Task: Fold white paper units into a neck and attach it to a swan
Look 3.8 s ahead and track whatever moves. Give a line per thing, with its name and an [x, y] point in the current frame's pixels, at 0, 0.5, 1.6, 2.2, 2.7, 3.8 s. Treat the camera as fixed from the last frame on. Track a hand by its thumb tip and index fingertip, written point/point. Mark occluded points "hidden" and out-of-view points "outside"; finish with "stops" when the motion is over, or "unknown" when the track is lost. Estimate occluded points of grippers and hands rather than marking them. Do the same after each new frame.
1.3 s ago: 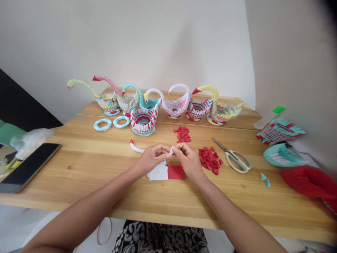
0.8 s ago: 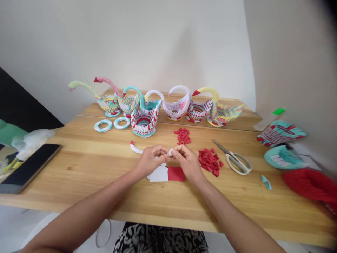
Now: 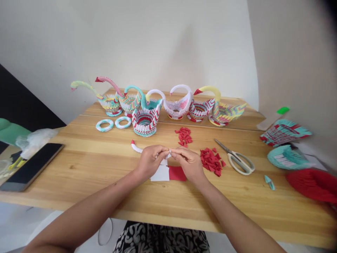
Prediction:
left hand: [169, 151]/[169, 157] [169, 151]/[167, 157] [167, 154]/[165, 156] [173, 156]/[170, 153] [175, 156]/[172, 153] [171, 154]/[170, 152]

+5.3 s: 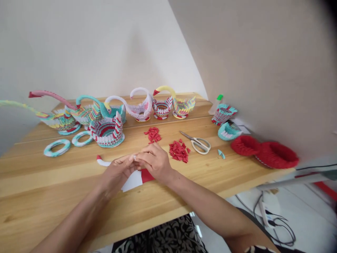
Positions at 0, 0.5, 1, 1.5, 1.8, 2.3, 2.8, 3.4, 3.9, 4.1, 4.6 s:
scissors with cream handles: [196, 142] [193, 141] [194, 140] [165, 173] [164, 173] [164, 173] [162, 173] [162, 172] [158, 175] [157, 175] [160, 173]
left hand: [135, 156]/[140, 159] [130, 154]/[134, 154] [129, 154]/[133, 155] [130, 156]/[134, 158] [129, 156]/[133, 158] [132, 157]/[135, 157] [128, 155]/[131, 155] [130, 155]/[133, 156] [129, 154]/[132, 154] [130, 154]/[132, 155] [128, 153]/[130, 153]
right hand: [137, 158]/[134, 159] [193, 143]/[190, 143] [194, 144]/[194, 138] [167, 176]/[160, 169] [167, 177]/[159, 169] [166, 176]/[159, 168] [161, 177]/[158, 170] [163, 177]/[158, 171] [157, 179]/[152, 174] [160, 178]/[152, 169] [163, 176]/[155, 168]

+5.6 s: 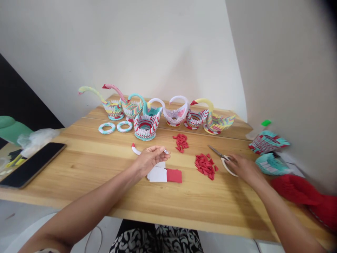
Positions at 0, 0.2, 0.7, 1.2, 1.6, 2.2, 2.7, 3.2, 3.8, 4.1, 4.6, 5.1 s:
white folded paper unit: [166, 151] [168, 153] [174, 150] [177, 155] [178, 155] [175, 158] [175, 158] [173, 159] [173, 158] [174, 160] [177, 156] [174, 160]
white paper swan neck with red beak: [138, 153] [138, 153] [138, 153] [144, 152] [158, 154] [161, 154] [161, 155] [160, 157] [162, 158] [162, 158] [158, 154] [163, 158]
left hand: [166, 148]/[165, 150] [167, 149]/[164, 152] [169, 151]/[169, 154] [155, 156]/[157, 156] [162, 157]/[164, 156] [167, 159]/[168, 158] [167, 160]/[168, 158] [169, 161]/[171, 159] [169, 157]/[171, 158] [170, 161]/[173, 159] [166, 156]/[168, 154] [168, 159]/[171, 159]
right hand: [225, 158]/[223, 156] [185, 159]/[181, 151] [174, 151]/[174, 152] [177, 158]/[175, 155] [177, 156]/[176, 155] [177, 158]/[173, 158] [175, 159]/[173, 158] [175, 160]/[172, 155] [176, 161]/[172, 156] [174, 163]/[171, 160] [178, 158]/[175, 153] [177, 161]/[173, 160]

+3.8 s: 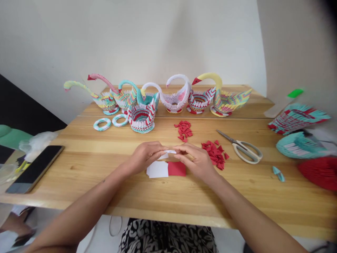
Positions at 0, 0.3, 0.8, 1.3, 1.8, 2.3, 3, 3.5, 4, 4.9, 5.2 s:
white folded paper unit: [172, 152] [173, 154] [177, 149] [173, 154] [170, 155] [172, 157] [165, 147] hidden hidden hidden hidden
white paper swan neck with red beak: [157, 155] [156, 154] [152, 151] [157, 155] [158, 156] [155, 156] [150, 148] [137, 148] [119, 145] stops
small white paper rectangle: [162, 156] [162, 156] [162, 156] [162, 156] [162, 156] [162, 156] [162, 156] [160, 153] [162, 150] [169, 150] [168, 150]
left hand: [166, 152]/[171, 152] [168, 156]/[173, 153] [164, 151]/[167, 148] [165, 154]/[169, 153] [166, 156]/[172, 154] [168, 158]/[173, 154] [161, 150]/[164, 146] [156, 144]/[156, 143] [163, 152]/[165, 148] [162, 149]/[159, 155] [161, 147]/[158, 154]
right hand: [176, 155]/[171, 149] [173, 158]/[170, 154] [179, 150]/[175, 145] [177, 156]/[172, 155] [175, 157]/[169, 156] [174, 156]/[172, 157] [175, 151]/[172, 150] [166, 152]/[164, 149] [166, 152]/[167, 152] [171, 147]/[173, 152] [174, 145]/[173, 149]

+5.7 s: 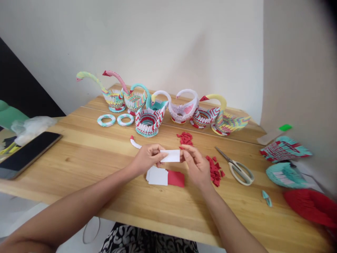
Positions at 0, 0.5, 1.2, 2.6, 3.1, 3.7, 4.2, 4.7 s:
left hand: [169, 155]/[165, 156] [171, 157]/[169, 162] [173, 163]/[174, 162] [171, 159]/[169, 163] [170, 160]/[168, 163] [170, 153]/[165, 158] [166, 149]/[163, 155] [172, 158]/[166, 161]
right hand: [185, 153]/[180, 148] [179, 158]/[179, 160] [179, 157]/[177, 155] [175, 159]/[175, 155] [177, 157]/[178, 162] [172, 161]/[175, 167] [177, 157]/[174, 165] [178, 162]/[171, 164]

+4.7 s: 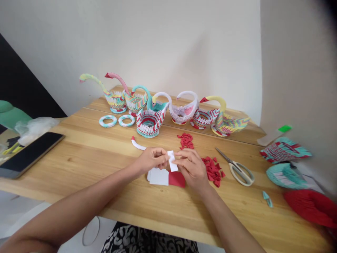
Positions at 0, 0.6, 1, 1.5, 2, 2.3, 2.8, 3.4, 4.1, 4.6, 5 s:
left hand: [172, 158]/[166, 161] [170, 161]/[169, 166] [173, 161]/[167, 159] [171, 161]/[171, 161] [174, 162]/[172, 163] [171, 161]/[170, 164] [174, 165]/[169, 170] [173, 163]/[166, 171] [176, 165]/[171, 173] [174, 161]/[172, 157] [172, 157]/[172, 153]
right hand: [179, 162]/[171, 164] [174, 161]/[175, 164] [176, 162]/[172, 165] [174, 160]/[175, 165] [174, 160]/[176, 165] [174, 160]/[175, 164] [176, 160]/[175, 161] [175, 160]/[175, 162] [179, 159]/[177, 163] [182, 158]/[179, 152] [179, 161]/[173, 163]

